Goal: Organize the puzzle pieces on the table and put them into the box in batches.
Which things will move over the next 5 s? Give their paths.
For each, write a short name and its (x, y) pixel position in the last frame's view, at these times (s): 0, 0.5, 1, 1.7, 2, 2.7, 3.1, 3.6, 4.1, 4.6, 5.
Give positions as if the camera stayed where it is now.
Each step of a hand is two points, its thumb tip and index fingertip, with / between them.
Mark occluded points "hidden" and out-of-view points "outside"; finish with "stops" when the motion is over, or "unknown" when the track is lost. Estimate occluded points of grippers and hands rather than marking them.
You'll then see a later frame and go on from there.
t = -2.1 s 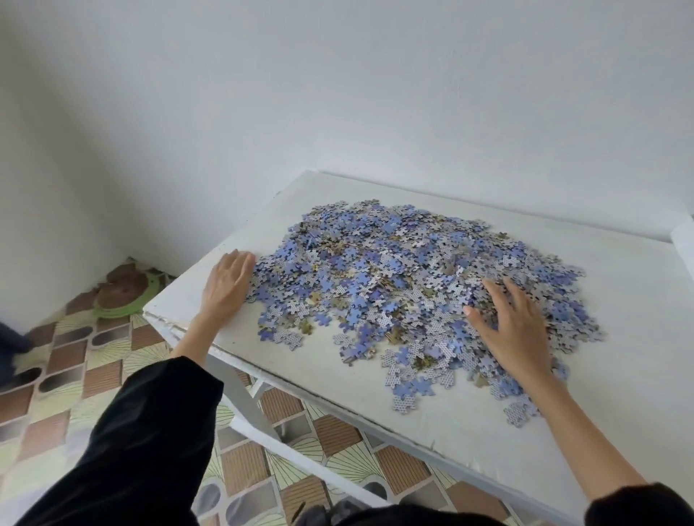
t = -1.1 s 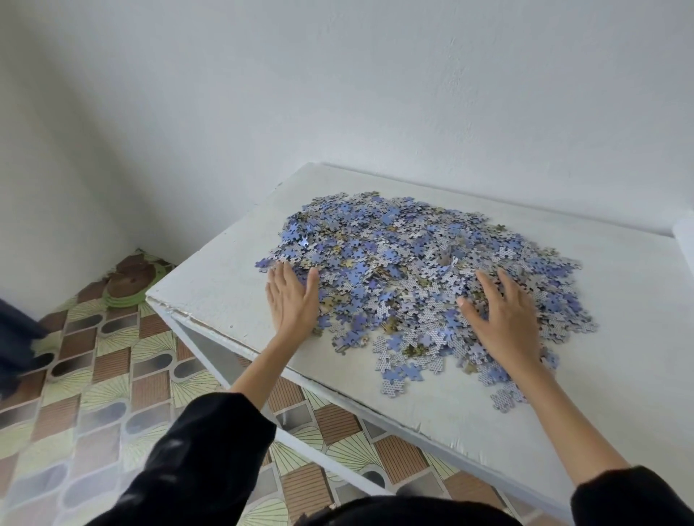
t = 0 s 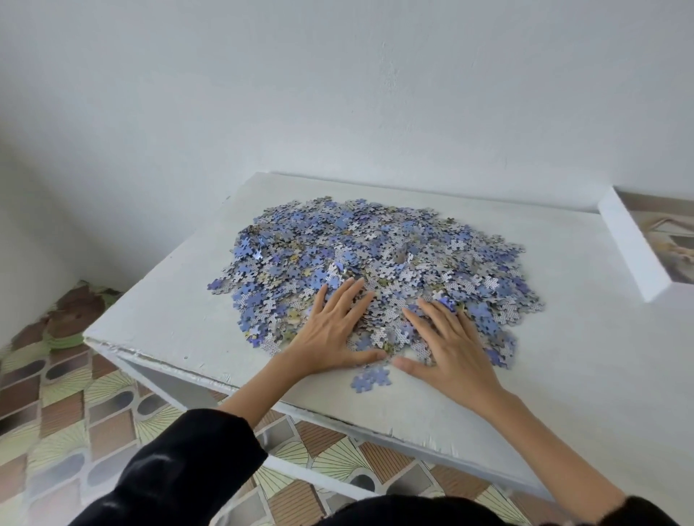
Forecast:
left hand: (385, 353)/(375, 284) (247, 256)/(241, 248) (256, 260)/(243, 257) (205, 267)/(221, 256) (216, 266)/(226, 254) (249, 262)/(247, 253) (267, 263)/(254, 250) (253, 241)/(247, 235) (250, 236)/(263, 245) (361, 294)/(355, 262) (354, 362)/(374, 291)
right hand: (396, 359)/(404, 302) (348, 374)/(351, 315) (335, 339)/(335, 295) (247, 357)/(233, 334) (280, 330)/(269, 315) (309, 329)/(298, 302) (398, 366)/(425, 298) (461, 302)/(488, 271) (500, 277)/(513, 275) (420, 298)/(449, 281) (390, 375)/(420, 297)

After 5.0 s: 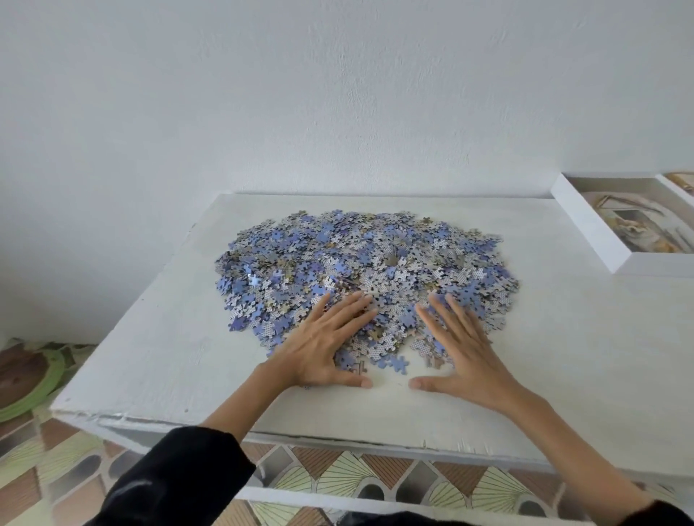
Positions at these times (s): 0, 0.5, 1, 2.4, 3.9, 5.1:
left hand: (372, 379)/(377, 303) (359, 322)/(360, 276) (312, 298)/(292, 276) (227, 244)/(222, 240) (277, 183)/(290, 198) (343, 196)/(347, 198)
right hand: (412, 385)/(423, 301) (421, 327)/(431, 277) (442, 292)/(478, 275) (498, 232)/(498, 221) (421, 203)/(413, 200) (359, 208)/(354, 205)

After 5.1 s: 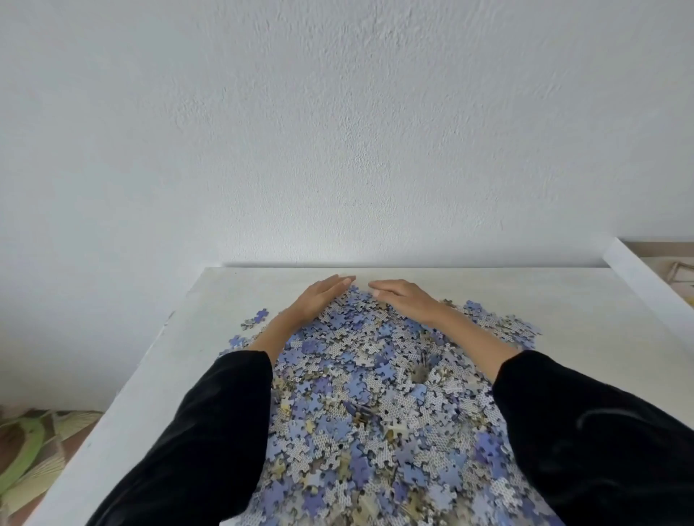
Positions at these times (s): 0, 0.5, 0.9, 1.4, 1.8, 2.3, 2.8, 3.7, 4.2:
pile of blue and grey puzzle pieces: (385, 412) (393, 412) (384, 418) (389, 426) (385, 434) stops
handful of puzzle pieces: hidden hidden hidden hidden hidden hidden hidden (352, 386) (346, 371)
handful of puzzle pieces: hidden hidden hidden hidden hidden hidden hidden (431, 373) (439, 356)
left hand: (352, 279)/(357, 276) (312, 271)/(322, 270) (245, 320)/(266, 312) (274, 342)/(281, 325) (338, 379)/(333, 332) (372, 449)/(371, 350) (378, 429)/(376, 351) (376, 412)/(361, 370) (371, 388)/(360, 368)
right hand: (372, 293)/(365, 285) (429, 288)/(418, 274) (513, 326)/(500, 314) (504, 341)/(490, 328) (467, 351)/(462, 309) (412, 422)/(397, 348) (429, 428)/(395, 354) (418, 397)/(411, 356) (415, 374)/(410, 342)

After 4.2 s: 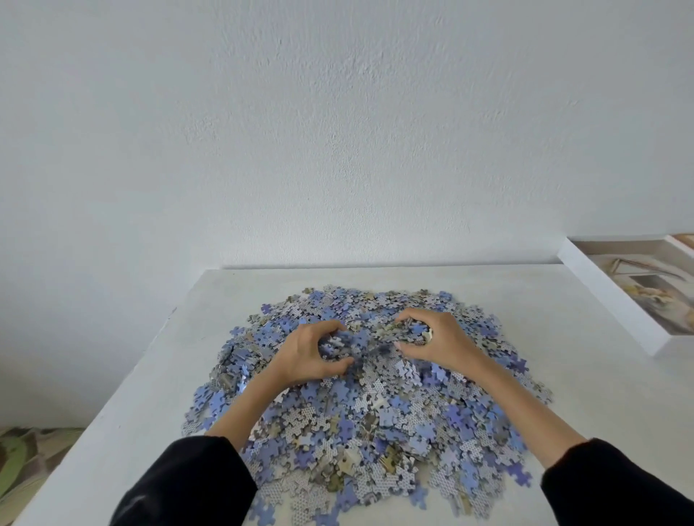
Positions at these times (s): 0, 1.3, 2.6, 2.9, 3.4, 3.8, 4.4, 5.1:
handful of puzzle pieces: (334, 346) (362, 359) outside outside (667, 313) (668, 317) hidden hidden
handful of puzzle pieces: (413, 332) (427, 311) outside (672, 249) (657, 264) (647, 269) hidden hidden
left hand: (355, 357)/(346, 345) (385, 380)/(377, 367) outside outside (688, 301)/(680, 297) (675, 289)/(673, 291) (577, 269)/(585, 267) (316, 332)/(304, 314)
right hand: (392, 347)/(388, 321) (404, 323)/(406, 301) (687, 261)/(686, 242) (662, 263)/(658, 246) (660, 258)/(648, 253) (667, 266)/(644, 263) (594, 257)/(575, 247) (449, 322)/(447, 301)

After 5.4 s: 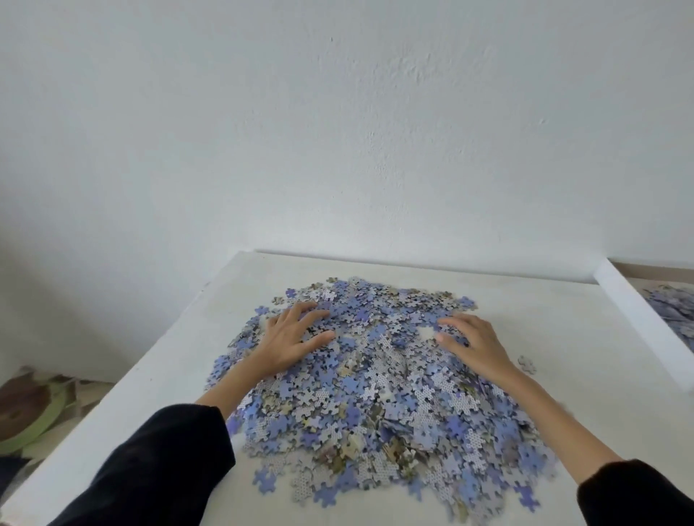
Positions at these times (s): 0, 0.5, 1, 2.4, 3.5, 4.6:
pile of blue and grey puzzle pieces: (377, 388) (383, 381) (382, 382) (281, 339) stops
handful of puzzle pieces: hidden hidden hidden (320, 346) (348, 330) (686, 328)
handful of puzzle pieces: hidden hidden hidden (395, 349) (423, 319) outside
left hand: (331, 333)/(330, 310) (308, 415)/(332, 322) (331, 397)/(347, 326) (317, 364)/(320, 344) (366, 348)/(367, 337) outside
right hand: (437, 336)/(437, 316) (440, 430)/(445, 345) (389, 414)/(398, 340) (383, 368)/(378, 341) (397, 330)/(400, 318) outside

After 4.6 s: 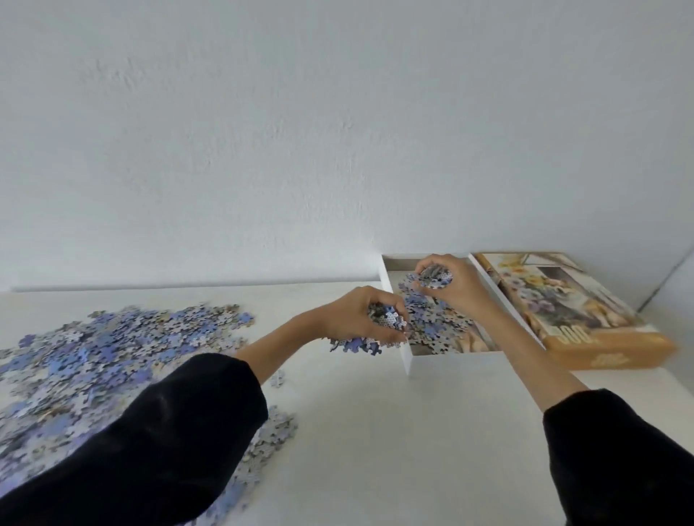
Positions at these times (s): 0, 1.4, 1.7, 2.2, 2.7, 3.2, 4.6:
pile of blue and grey puzzle pieces: (114, 380) (114, 380) (114, 380) (114, 380) (114, 380) (114, 380) (66, 462)
handful of puzzle pieces: (383, 321) (440, 319) (447, 332) hidden hidden hidden hidden
handful of puzzle pieces: (433, 278) (454, 289) (448, 292) hidden hidden hidden hidden
left hand: (407, 337)/(409, 329) (462, 319)/(440, 305) (446, 316)/(433, 295) (422, 287)/(424, 279) (297, 286)/(304, 272) (62, 395)/(82, 373) (16, 475)/(95, 367)
right hand: (411, 290)/(414, 277) (457, 286)/(446, 278) (454, 286)/(441, 279) (458, 281)/(446, 271) (349, 288)/(336, 273) (214, 403)/(233, 370) (91, 470)/(143, 368)

